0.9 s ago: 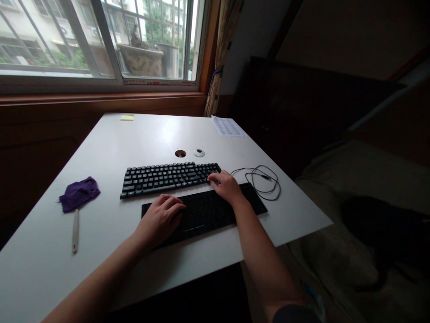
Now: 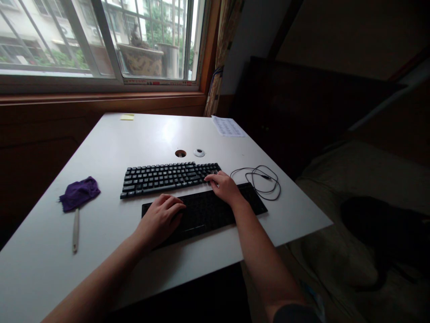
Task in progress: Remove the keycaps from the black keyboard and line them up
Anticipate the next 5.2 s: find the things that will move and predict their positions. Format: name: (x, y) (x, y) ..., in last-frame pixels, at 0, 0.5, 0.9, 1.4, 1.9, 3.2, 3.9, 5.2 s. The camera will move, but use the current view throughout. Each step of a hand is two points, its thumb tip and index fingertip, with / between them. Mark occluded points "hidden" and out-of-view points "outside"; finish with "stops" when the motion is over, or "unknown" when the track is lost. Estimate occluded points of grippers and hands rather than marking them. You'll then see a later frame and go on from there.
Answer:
wire keycap puller with dark handle: hidden hidden hidden (224, 177) (224, 181) (259, 188) hidden (224, 235)
left hand: (181, 214)/(187, 210) (181, 214)/(187, 209) (181, 213)/(187, 210) (181, 213)/(187, 210) (181, 214)/(187, 210) (180, 214)/(186, 209) (189, 226)/(198, 222) (190, 231)/(193, 232)
right hand: (212, 182)/(205, 181) (212, 182)/(204, 180) (213, 182)/(204, 179) (223, 177)/(217, 174) (220, 180)/(215, 178) (252, 186)/(249, 185) (226, 221)/(231, 228) (217, 240)/(215, 233)

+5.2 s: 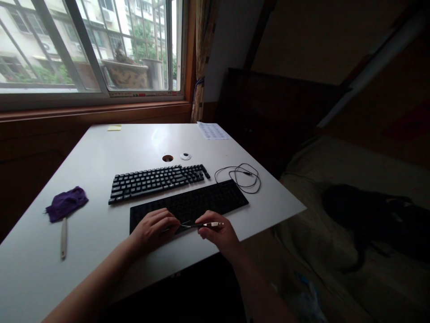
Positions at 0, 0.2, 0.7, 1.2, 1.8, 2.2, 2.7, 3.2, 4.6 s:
wire keycap puller with dark handle: (205, 224) (213, 215) (255, 199) (251, 198) (249, 198) (252, 196) (252, 195) (223, 195) (187, 213)
black keycap: hidden hidden hidden hidden (241, 199) (242, 201) (242, 200) (212, 203) (178, 215)
left hand: (176, 226)/(178, 226) (179, 227)/(182, 227) (181, 226)/(188, 220) (181, 226)/(187, 220) (181, 226)/(187, 220) (181, 227)/(188, 221) (181, 226)/(188, 221) (180, 221)/(186, 214) (175, 219)/(176, 214)
right hand: (199, 230)/(198, 224) (208, 216)/(206, 221) (250, 197)/(249, 198) (246, 195)/(248, 198) (246, 198)/(246, 199) (248, 197)/(249, 199) (248, 195)/(249, 199) (220, 195)/(220, 197) (185, 214)/(183, 215)

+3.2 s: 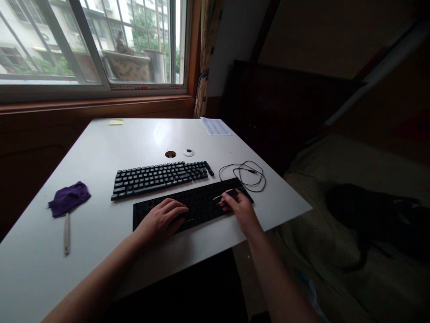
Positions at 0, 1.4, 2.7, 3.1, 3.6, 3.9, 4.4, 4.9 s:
wire keycap puller with dark handle: (228, 193) (192, 211) hidden hidden (222, 179) (220, 179) (221, 182) (219, 183)
black keycap: (216, 201) (182, 214) (180, 208) (181, 208) (214, 179) stops
left hand: (183, 219)/(189, 212) (179, 217)/(180, 212) (176, 216)/(175, 207) (178, 216)/(177, 207) (179, 213)/(182, 212) stops
right hand: (225, 194)/(225, 195) (189, 212)/(187, 213) (183, 213)/(181, 205) (185, 211)/(183, 205) (216, 180)/(215, 179) (214, 181)/(213, 179) stops

